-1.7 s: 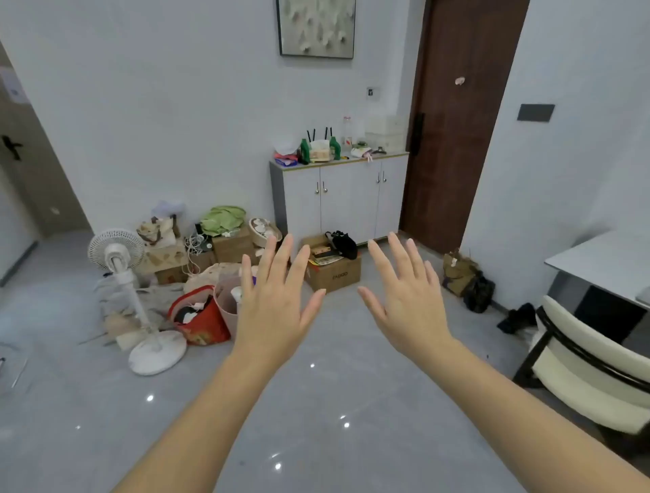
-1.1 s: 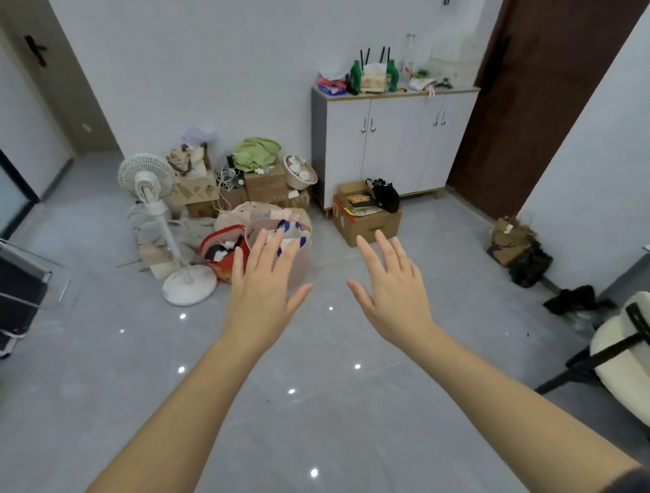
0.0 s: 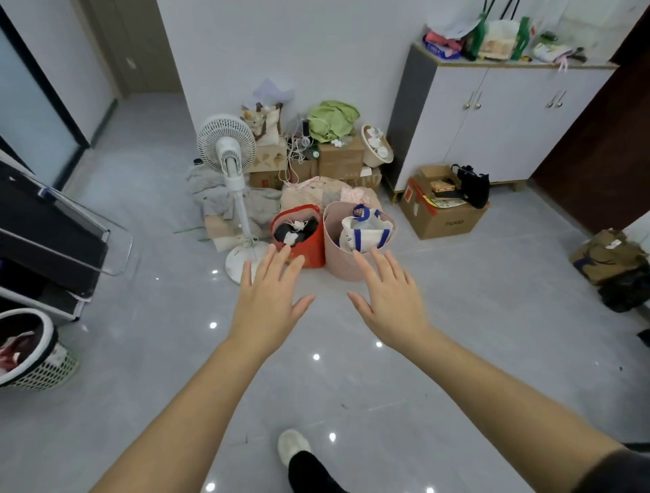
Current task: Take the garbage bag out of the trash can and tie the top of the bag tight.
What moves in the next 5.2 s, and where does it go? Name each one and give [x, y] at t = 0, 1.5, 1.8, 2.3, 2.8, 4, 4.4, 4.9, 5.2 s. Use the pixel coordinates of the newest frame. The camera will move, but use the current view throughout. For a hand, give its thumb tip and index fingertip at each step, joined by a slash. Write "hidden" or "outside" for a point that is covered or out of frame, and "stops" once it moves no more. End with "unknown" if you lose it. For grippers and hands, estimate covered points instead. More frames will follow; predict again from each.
white plastic trash can rim ring: [14, 348] [14, 348] [14, 348] [14, 348] [16, 350] [28, 334] [100, 304] [141, 321] [135, 328]
left hand: [310, 294]/[298, 258] [12, 257]/[14, 243] outside outside outside outside [47, 300]/[58, 297] [65, 313]/[73, 309] [67, 312]/[73, 312]
right hand: [349, 288]/[358, 248] [49, 239]/[58, 218] [20, 256]/[29, 238] [23, 309]/[37, 295] [46, 319]/[54, 316] [65, 300]/[71, 305] [136, 290]/[139, 295] [161, 321]/[162, 326] [156, 333]/[152, 336]

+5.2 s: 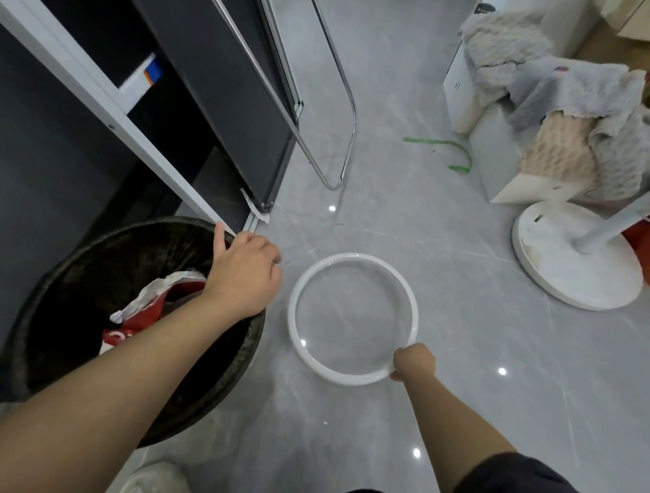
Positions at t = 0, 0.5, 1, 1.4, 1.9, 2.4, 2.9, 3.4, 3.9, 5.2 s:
white plastic trash can rim ring: [352, 318] [339, 321] stops
black garbage bag with trash: [142, 325] [142, 325] [142, 325] [142, 325] [151, 327] [141, 342] [135, 346] [102, 354] [144, 327] [139, 322]
left hand: [272, 258]/[277, 259] [233, 263]/[234, 230] [59, 292]/[47, 267] [48, 351]/[79, 344] [50, 357]/[78, 350] [20, 376]/[35, 399] [58, 420]/[74, 427] outside [23, 300]/[27, 323] [34, 281]/[35, 302]
right hand: [404, 356]/[401, 363] [331, 313]/[333, 322] [257, 300]/[252, 317] [263, 313]/[249, 316] [260, 309]/[243, 312] [269, 305]/[263, 325] [221, 378]/[228, 378] [240, 307]/[244, 337] [255, 278]/[256, 295] [229, 221]/[234, 242]

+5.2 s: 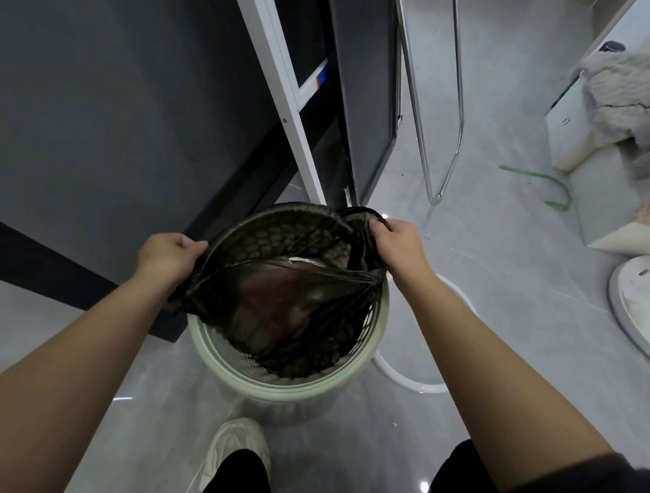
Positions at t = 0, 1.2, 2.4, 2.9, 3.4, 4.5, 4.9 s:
black garbage bag with trash: [284, 290] [284, 278] [279, 302] [284, 311] [277, 292] [561, 305] [522, 340]
left hand: [205, 238]/[202, 255] [228, 214]/[201, 202] [211, 272]/[220, 268] [191, 267]/[185, 264] [195, 270]/[197, 292] [413, 266]/[408, 265] [384, 327]/[377, 322]
right hand: [371, 218]/[376, 238] [376, 212]/[353, 193] [222, 297]/[220, 261] [231, 280]/[233, 285] [259, 195]/[253, 206] outside [579, 279]/[562, 277]

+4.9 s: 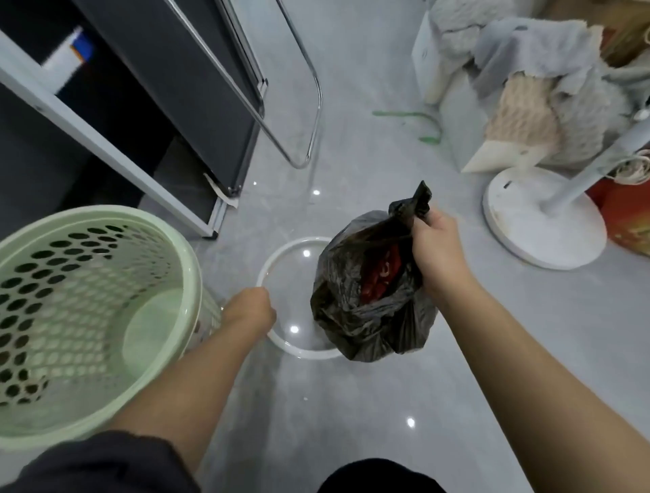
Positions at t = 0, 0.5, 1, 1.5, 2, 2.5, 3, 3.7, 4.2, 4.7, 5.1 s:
white plastic trash can rim ring: [315, 298] [312, 298] [313, 286] [303, 226] [192, 205] [88, 294] [90, 319] [48, 318] stops
black garbage bag with trash: [374, 285] [354, 287] [360, 285] [397, 280] [376, 287] [261, 296] [259, 300] [259, 304] [277, 307] [290, 307] [251, 334]
left hand: [264, 309]/[261, 305] [276, 320]/[259, 324] [271, 305]/[254, 301] [275, 212]/[267, 192] [82, 188]/[64, 180] outside outside [199, 293]/[189, 234] [213, 321]/[205, 254] [244, 269]/[257, 276] [253, 241]/[253, 246]
right hand: [396, 211]/[384, 213] [382, 229]/[373, 233] [394, 226]/[384, 238] [448, 187]/[444, 209] [406, 164]/[415, 187] [301, 201]/[307, 217] [287, 224]/[290, 239] [295, 224]/[299, 242] [307, 221]/[313, 240] [305, 224]/[304, 253] [227, 300]/[249, 291]

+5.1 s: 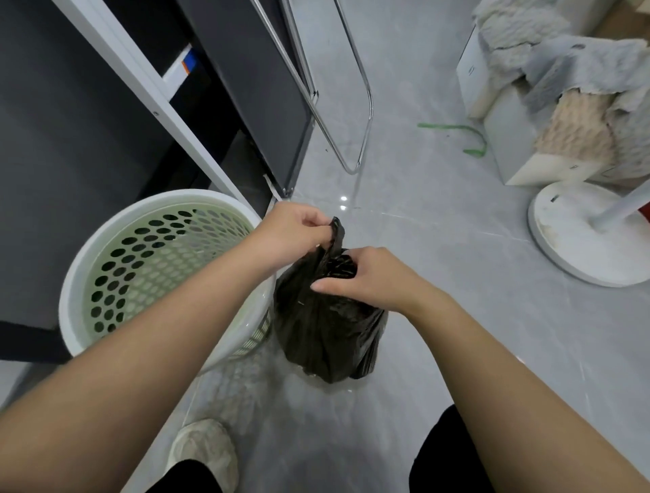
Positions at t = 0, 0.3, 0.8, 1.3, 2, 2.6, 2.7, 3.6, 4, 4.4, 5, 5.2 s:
black garbage bag with trash: [330, 313] [336, 316] [345, 296] [366, 320] [344, 294] [334, 292] [336, 290] [350, 300] [351, 299] [361, 314] [359, 289] [372, 298]
left hand: [334, 232]/[337, 236] [334, 237]/[343, 243] [378, 287]/[365, 254] [363, 260]/[362, 273] [341, 229]/[342, 241] [359, 233]/[366, 232] [355, 232]/[364, 233] [329, 246]/[330, 225] [330, 259]/[334, 258] [337, 295]/[346, 291] [333, 252]/[333, 246] [347, 284]/[355, 268]
right hand: [313, 281]/[326, 277] [335, 258]/[349, 278] [355, 239]/[355, 254] [373, 237]/[357, 236] [356, 256]/[360, 275] [348, 244]/[351, 247] [338, 247]/[344, 250] [362, 246]/[372, 255] [371, 243]/[368, 248] [375, 244]/[370, 249] [376, 236]/[371, 242] [377, 235]/[372, 242]

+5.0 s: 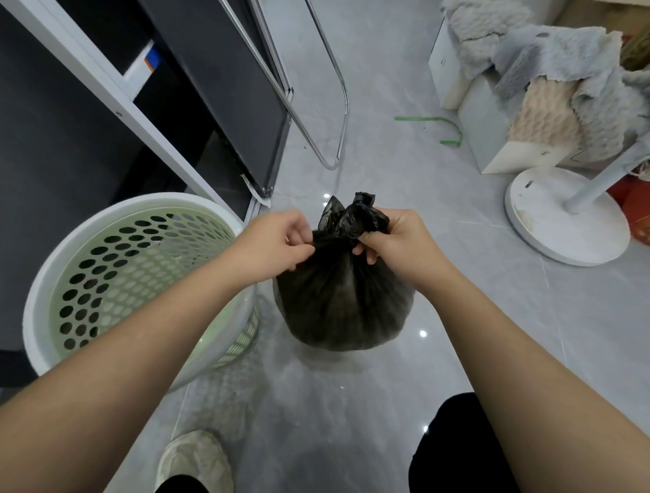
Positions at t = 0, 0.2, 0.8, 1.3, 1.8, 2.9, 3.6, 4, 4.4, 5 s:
black garbage bag with trash: [343, 285] [357, 293] [341, 294] [339, 307] [347, 295] [341, 277] [324, 275] [318, 274] [312, 287] [310, 317]
left hand: [314, 249]/[314, 242] [331, 280]/[338, 263] [331, 236]/[335, 229] [333, 254]/[332, 254] [296, 228]/[305, 230] [309, 269]/[317, 270] [312, 252]/[308, 256] [320, 246]/[326, 247] [301, 241]/[304, 236] [313, 251]/[316, 252]
right hand: [357, 230]/[352, 236] [358, 229]/[354, 236] [335, 247]/[335, 257] [335, 261]/[341, 237] [328, 264]/[330, 276] [347, 244]/[340, 245] [321, 236]/[320, 260] [320, 234]/[324, 260] [315, 249]/[318, 246] [312, 273]/[311, 268]

